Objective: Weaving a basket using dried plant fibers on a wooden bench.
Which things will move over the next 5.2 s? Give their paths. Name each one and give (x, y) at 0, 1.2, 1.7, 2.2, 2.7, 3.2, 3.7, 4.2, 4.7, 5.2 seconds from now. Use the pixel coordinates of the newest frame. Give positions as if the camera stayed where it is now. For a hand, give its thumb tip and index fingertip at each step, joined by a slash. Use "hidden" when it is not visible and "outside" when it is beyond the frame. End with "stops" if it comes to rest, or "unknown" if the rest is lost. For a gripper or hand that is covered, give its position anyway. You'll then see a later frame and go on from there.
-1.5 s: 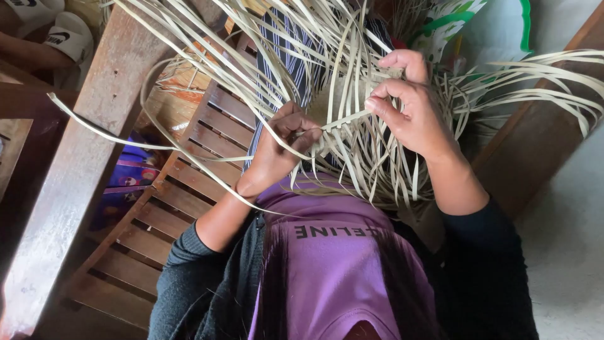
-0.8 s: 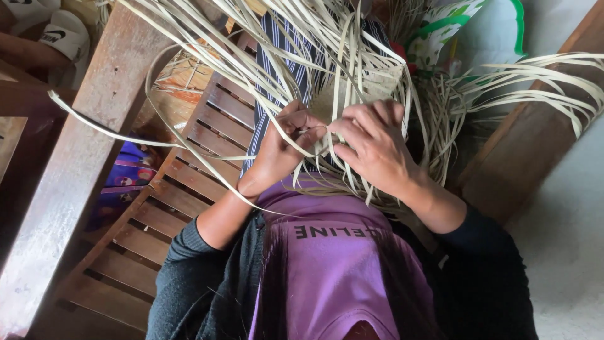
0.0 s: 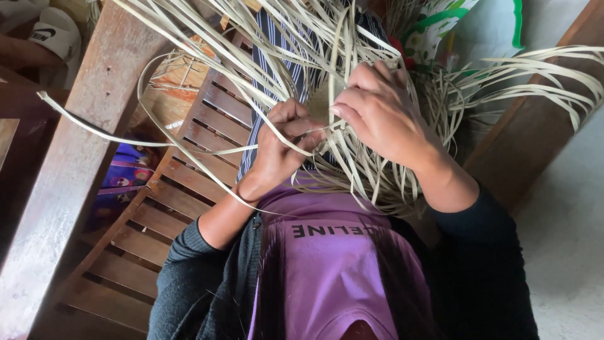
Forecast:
partly woven basket with long fiber strands: (344, 102) (348, 102) (358, 96) (363, 92) (363, 85) (363, 93) (364, 91) (371, 85) (371, 80) (355, 80)
left hand: (325, 133)/(325, 124) (323, 123)/(323, 127) (339, 110)/(337, 108) (337, 103)/(322, 130) (327, 106)/(333, 109) (333, 118)/(342, 119) (343, 118)/(341, 122) (349, 117)/(338, 127) (356, 127)/(349, 127) (347, 105)/(332, 125)
right hand: (334, 108)/(344, 109) (320, 150)/(325, 146) (355, 150)/(354, 153) (522, 66)/(603, 64) (352, 128)/(355, 115) (348, 142)/(348, 149) (338, 157)/(337, 159) (360, 135)/(367, 121) (371, 115)/(358, 118) (356, 86)/(359, 98)

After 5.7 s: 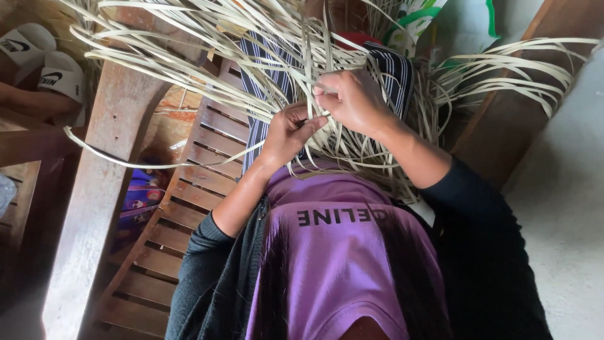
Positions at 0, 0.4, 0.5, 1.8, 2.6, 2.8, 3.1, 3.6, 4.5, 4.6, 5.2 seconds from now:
left hand: (325, 120)/(311, 135) (340, 116)/(326, 132) (329, 108)/(319, 124) (325, 110)/(310, 129) (323, 110)/(318, 121) (337, 119)/(315, 134) (344, 122)/(318, 137) (334, 114)/(330, 117) (327, 109)/(317, 123) (331, 110)/(324, 121) (342, 111)/(327, 120)
right hand: (321, 101)/(318, 102) (321, 103)/(321, 105) (330, 115)/(328, 116) (337, 129)/(347, 131) (344, 121)/(345, 129) (342, 107)/(338, 112) (328, 93)/(328, 106) (342, 98)/(356, 99) (332, 141)/(335, 142) (331, 152)/(337, 150) (347, 126)/(347, 136)

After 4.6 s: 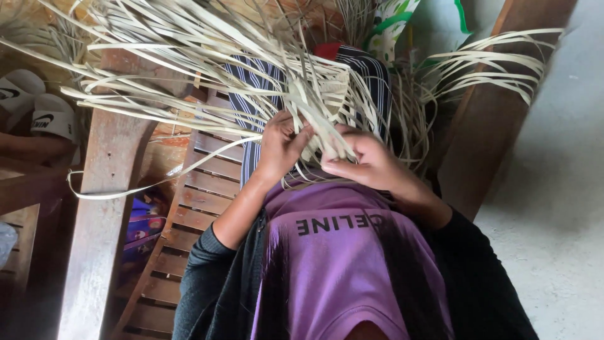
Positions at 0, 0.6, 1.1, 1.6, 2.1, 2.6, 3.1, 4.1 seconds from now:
left hand: (317, 125)/(313, 136) (328, 125)/(315, 135) (336, 134)/(323, 147) (306, 135)/(294, 133) (292, 143)/(299, 142) (298, 133)/(300, 142) (306, 134)/(306, 140) (339, 127)/(330, 139)
right hand: (322, 165)/(328, 163) (335, 138)/(336, 147) (337, 103)/(330, 107) (334, 101)/(338, 106) (332, 94)/(332, 103) (341, 123)/(344, 122) (344, 125)/(346, 121) (330, 111)/(353, 120)

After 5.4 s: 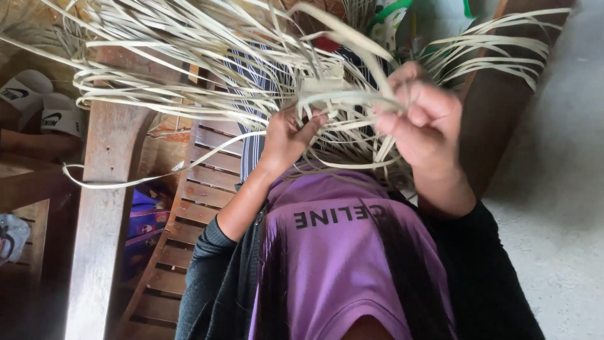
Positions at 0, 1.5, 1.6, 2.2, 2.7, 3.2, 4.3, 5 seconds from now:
partly woven basket with long fiber strands: (319, 94) (310, 97) (309, 99) (315, 103) (317, 110) (311, 115) (321, 113) (318, 103)
left hand: (324, 113)/(315, 128) (329, 127)/(320, 129) (330, 129)/(320, 110) (328, 117)/(324, 94) (320, 122)/(321, 113) (316, 125)/(315, 111) (337, 122)/(331, 116) (323, 103)/(327, 102)
right hand: (369, 122)/(383, 120) (317, 98)/(348, 96) (312, 103)/(317, 103) (329, 138)/(332, 138) (367, 133)/(368, 110) (317, 128)/(315, 129) (435, 95)/(402, 86) (347, 117)/(326, 110)

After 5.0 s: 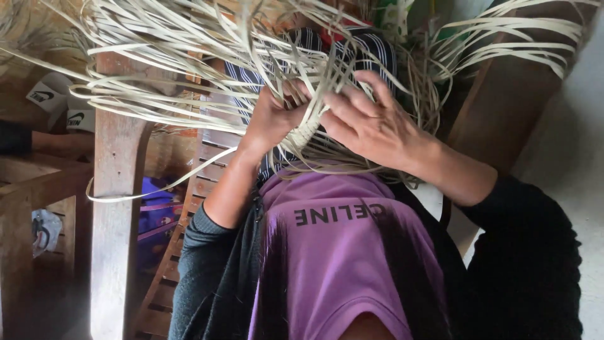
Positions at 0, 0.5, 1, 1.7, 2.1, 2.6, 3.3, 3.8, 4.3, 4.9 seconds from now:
partly woven basket with long fiber strands: (310, 102) (297, 96) (297, 81) (279, 89) (280, 102) (286, 106) (292, 94) (296, 89) (300, 83) (289, 90)
left hand: (315, 102)/(318, 101) (280, 60)/(275, 57) unknown
right hand: (342, 114)/(318, 109) (355, 154)/(355, 151) (386, 165)/(375, 152) (319, 67)/(300, 65) (314, 102)/(323, 97) (312, 114)/(331, 107) (319, 98)/(347, 82) (327, 117)/(324, 120) (304, 127)/(302, 131) (342, 89)/(331, 62)

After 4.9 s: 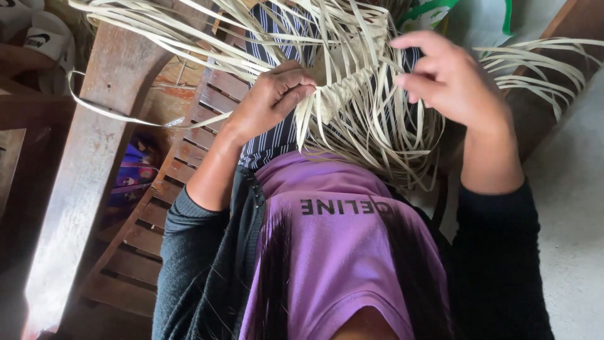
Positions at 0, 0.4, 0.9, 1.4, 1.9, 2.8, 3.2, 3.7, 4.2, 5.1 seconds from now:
partly woven basket with long fiber strands: (347, 66) (337, 60) (341, 52) (350, 65) (350, 71) (353, 58) (356, 56) (358, 57) (360, 62) (362, 55)
left hand: (311, 89)/(315, 89) (300, 82)/(312, 75) (295, 80)/(303, 59) (306, 88)/(310, 74) (300, 96)/(307, 94) (313, 89)/(306, 89) (312, 84)/(307, 79) (310, 88)/(302, 88) (320, 91)/(315, 82) (315, 90)/(313, 86)
right hand: (400, 80)/(395, 50) (370, 69)/(370, 56) (370, 64)/(369, 51) (372, 83)/(400, 78) (375, 90)/(407, 84) (376, 74)/(394, 78) (378, 71)/(410, 67) (380, 76)/(392, 78) (376, 87)/(386, 84) (398, 69)/(389, 48)

